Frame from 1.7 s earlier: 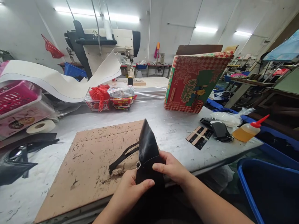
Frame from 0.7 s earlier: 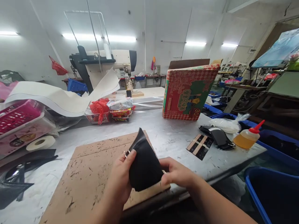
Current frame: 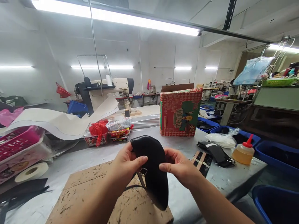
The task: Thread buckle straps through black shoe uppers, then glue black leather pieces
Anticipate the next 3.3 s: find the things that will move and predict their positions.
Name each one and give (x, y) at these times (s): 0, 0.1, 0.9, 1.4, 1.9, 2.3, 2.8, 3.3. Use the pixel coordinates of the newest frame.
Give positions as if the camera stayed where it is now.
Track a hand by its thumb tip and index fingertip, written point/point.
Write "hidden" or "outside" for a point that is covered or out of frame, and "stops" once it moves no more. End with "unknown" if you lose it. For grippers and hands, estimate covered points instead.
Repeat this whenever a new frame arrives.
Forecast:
black shoe upper with buckle strap: (152, 167) (152, 169) (151, 174) (150, 178) (151, 173) (152, 184) hidden outside
left hand: (152, 155)/(146, 145) (153, 156)/(146, 145) (152, 165)/(150, 152) (152, 166)/(151, 156) (154, 207)/(159, 195) (165, 208)/(167, 206) unknown
right hand: (159, 167)/(156, 158) (159, 171)/(157, 161) (149, 174)/(146, 169) (147, 177)/(144, 171) (164, 179)/(154, 169) (164, 182)/(165, 197) unknown

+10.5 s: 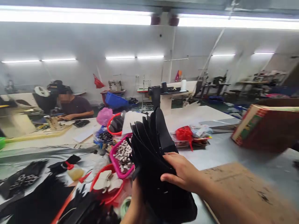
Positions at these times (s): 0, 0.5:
nested bundle of black shoe uppers: (156, 168) (281, 174)
left hand: (141, 165)/(147, 161) (249, 177)/(257, 179)
right hand: (160, 179)/(160, 166) outside

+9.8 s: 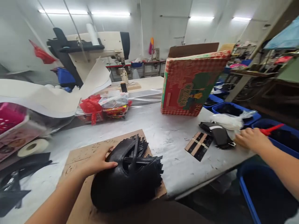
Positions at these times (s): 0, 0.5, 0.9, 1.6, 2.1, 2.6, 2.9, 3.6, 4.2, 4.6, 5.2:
stack of flat black leather pieces: (126, 174) (126, 170) (124, 172) (122, 169) (123, 168) (123, 167) (123, 167) (122, 167) (123, 167) (124, 167) (124, 169)
glue squeeze bottle with red nozzle: (250, 138) (296, 140) (215, 142) (187, 141) (185, 143) (185, 144) (185, 146) (187, 152) (188, 150) (185, 150) (193, 151)
left hand: (116, 160)/(115, 146) (154, 179)/(151, 161) (138, 169)/(143, 167) (151, 164)/(149, 163) (152, 164)/(150, 163) (152, 165)/(150, 163) (151, 164)/(150, 163) (150, 165)/(150, 163) (151, 165)/(151, 164) (151, 164)/(151, 163) (149, 167)/(151, 164)
right hand: (242, 124)/(241, 131) outside (234, 137)/(212, 121) (194, 144)/(192, 131) (193, 149)/(189, 139) (187, 149)/(188, 143) (186, 151)/(188, 145) (187, 161)/(190, 144) (189, 156)/(184, 147) (187, 156)/(186, 146) (197, 158)/(194, 146)

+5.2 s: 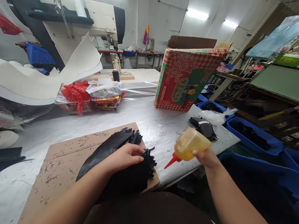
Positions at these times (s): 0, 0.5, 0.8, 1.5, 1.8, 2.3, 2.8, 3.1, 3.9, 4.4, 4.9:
stack of flat black leather pieces: (118, 164) (123, 166) (122, 163) (119, 167) (119, 167) (118, 167) (118, 167) (119, 169) (115, 172) (111, 171) (110, 171)
glue squeeze bottle with red nozzle: (190, 144) (167, 116) (149, 111) (139, 108) (139, 108) (144, 110) (149, 111) (170, 115) (188, 147) (184, 146) (189, 146)
left hand: (145, 161)/(146, 158) (121, 142)/(116, 136) (116, 140)/(115, 136) (121, 137)/(121, 136) (121, 137)/(121, 136) (121, 136)/(121, 135) (120, 136)/(121, 134) (117, 133)/(115, 129) (90, 175)/(78, 173) (77, 153)/(77, 148) (77, 152)/(80, 146)
right hand: (191, 151)/(187, 140) (171, 116)/(164, 115) (148, 114)/(148, 110) (136, 112)/(139, 106) (137, 113)/(138, 105) (142, 115)/(143, 107) (148, 116)/(147, 108) (173, 114)/(167, 113) (193, 147)/(182, 145) (191, 145)/(179, 143) (198, 150)/(179, 149)

